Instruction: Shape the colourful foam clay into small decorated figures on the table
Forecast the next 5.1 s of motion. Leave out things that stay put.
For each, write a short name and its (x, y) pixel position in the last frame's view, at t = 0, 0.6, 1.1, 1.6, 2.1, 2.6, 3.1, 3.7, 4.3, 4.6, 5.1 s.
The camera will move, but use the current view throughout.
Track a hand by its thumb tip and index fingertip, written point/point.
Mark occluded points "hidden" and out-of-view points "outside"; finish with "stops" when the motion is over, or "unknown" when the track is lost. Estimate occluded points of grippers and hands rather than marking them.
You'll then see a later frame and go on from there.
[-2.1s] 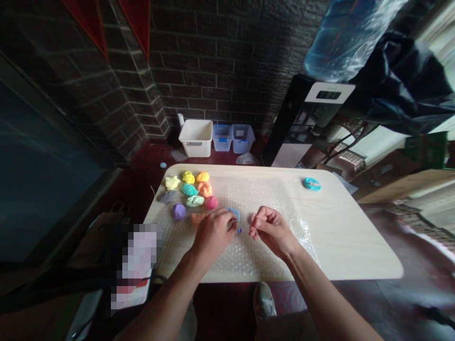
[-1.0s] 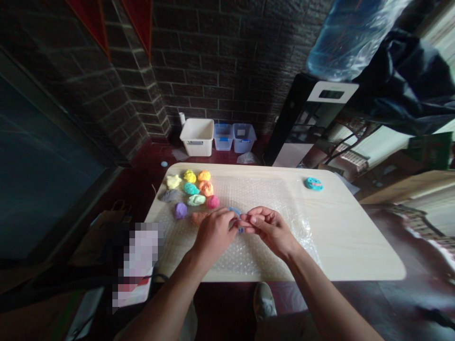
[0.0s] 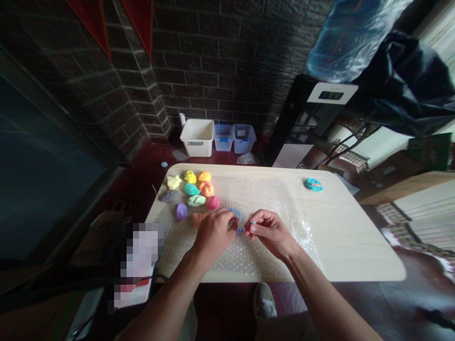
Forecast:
purple and blue clay bead figure: (240, 232) (240, 232) (240, 232) (241, 231) (237, 224) (233, 216) stops
left hand: (234, 222)/(237, 225) (235, 220)/(237, 225) (240, 233)/(242, 233) (242, 234)/(242, 233) (244, 231)/(245, 233) (234, 216)/(238, 215) (234, 216)/(238, 214) (234, 215)/(238, 214) (239, 218)/(240, 214) stops
right hand: (250, 227)/(250, 225) (261, 211)/(264, 211) (260, 209)/(263, 214) (260, 206)/(258, 217) (261, 211)/(258, 215) (263, 219)/(259, 225) (254, 225)/(255, 227) (252, 228)/(257, 227) (252, 218)/(248, 213) (253, 213)/(253, 218) (254, 213)/(250, 211)

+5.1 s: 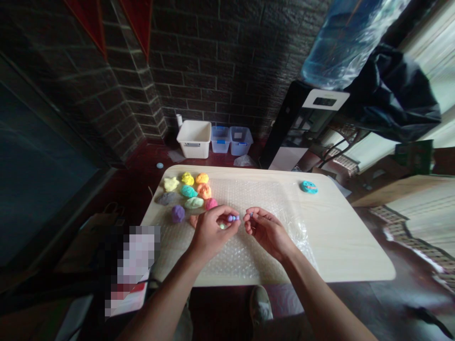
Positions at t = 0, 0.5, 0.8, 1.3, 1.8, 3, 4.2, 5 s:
right hand: (253, 215)/(249, 213) (249, 223)/(247, 219) (253, 215)/(246, 212) (251, 222)/(251, 219) (252, 219)/(249, 217) (248, 225)/(247, 222) stops

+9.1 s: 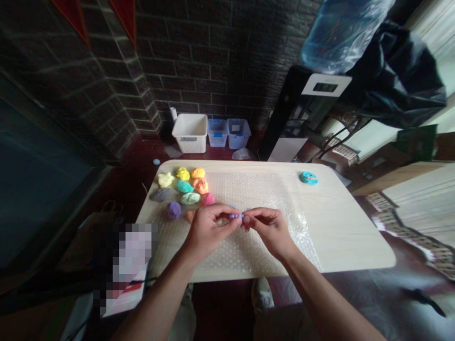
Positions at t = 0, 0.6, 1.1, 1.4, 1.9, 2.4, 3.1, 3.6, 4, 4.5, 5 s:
purple and blue clay bead figure: (236, 216) (238, 219) (237, 219) (236, 218) (240, 216) (240, 227) (237, 233) stops
light blue clay lump: hidden hidden hidden hidden hidden (229, 212) (231, 213) (234, 201) (236, 205) (237, 210) (233, 217)
left hand: (241, 219)/(241, 215) (239, 220)/(244, 218) (239, 220)/(243, 217) (239, 220)/(243, 218) (242, 217)/(239, 207) (215, 201)/(217, 201) (228, 217)/(237, 204) (233, 202)/(235, 193) (234, 204)/(235, 195) (236, 209)/(243, 194) (231, 205)/(237, 206)
right hand: (244, 220)/(242, 218) (244, 221)/(245, 220) (245, 218)/(244, 219) (244, 220)/(244, 220) (246, 219)/(244, 216) (245, 230)/(245, 227) (245, 231)/(242, 232) (245, 217)/(242, 206) (246, 215)/(243, 210) (249, 214)/(246, 207) (248, 217)/(241, 206)

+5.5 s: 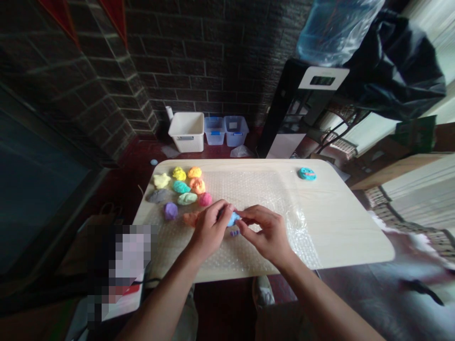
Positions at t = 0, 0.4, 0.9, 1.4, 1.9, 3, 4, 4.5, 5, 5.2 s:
light blue clay lump: (232, 219) (234, 222) (233, 220) (226, 226) (231, 227) (237, 217) (226, 217) (227, 213) (229, 209) (229, 209)
left hand: (235, 205)/(234, 217) (236, 209)/(235, 222) (238, 210)/(239, 219) (226, 205)/(233, 220) (231, 209)/(235, 225) (243, 220)/(246, 207) (232, 215)/(237, 211) (230, 210)/(238, 204) (231, 218)/(244, 206) (234, 222)/(243, 213)
right hand: (239, 222)/(234, 216) (239, 222)/(237, 223) (239, 220)/(239, 220) (239, 231)/(227, 225) (238, 228)/(236, 229) (247, 213)/(249, 223) (256, 205)/(257, 215) (250, 207)/(249, 210) (256, 203)/(254, 206) (261, 201)/(259, 208)

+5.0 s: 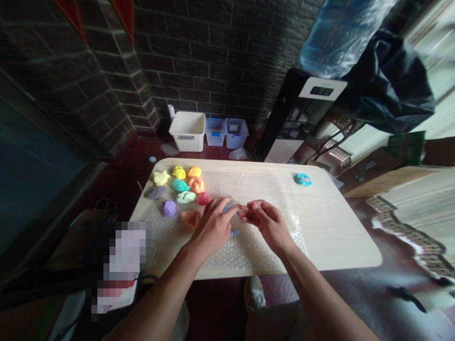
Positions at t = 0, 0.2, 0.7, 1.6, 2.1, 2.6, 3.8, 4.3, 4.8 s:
purple and blue clay bead figure: (234, 232) (234, 232) (234, 233) (234, 206) (230, 204) stops
left hand: (228, 218)/(241, 208) (231, 222)/(240, 214) (235, 235)/(236, 234) (240, 213)/(238, 209) (236, 210)/(234, 203) (233, 205)/(232, 196) (237, 210)/(233, 197) stops
right hand: (254, 205)/(251, 207) (258, 203)/(256, 210) (253, 207)/(251, 204) (262, 203)/(255, 205) (257, 208)/(251, 205) (250, 212)/(246, 211) (244, 221)/(248, 214) (247, 211)/(242, 207) (245, 214)/(246, 216)

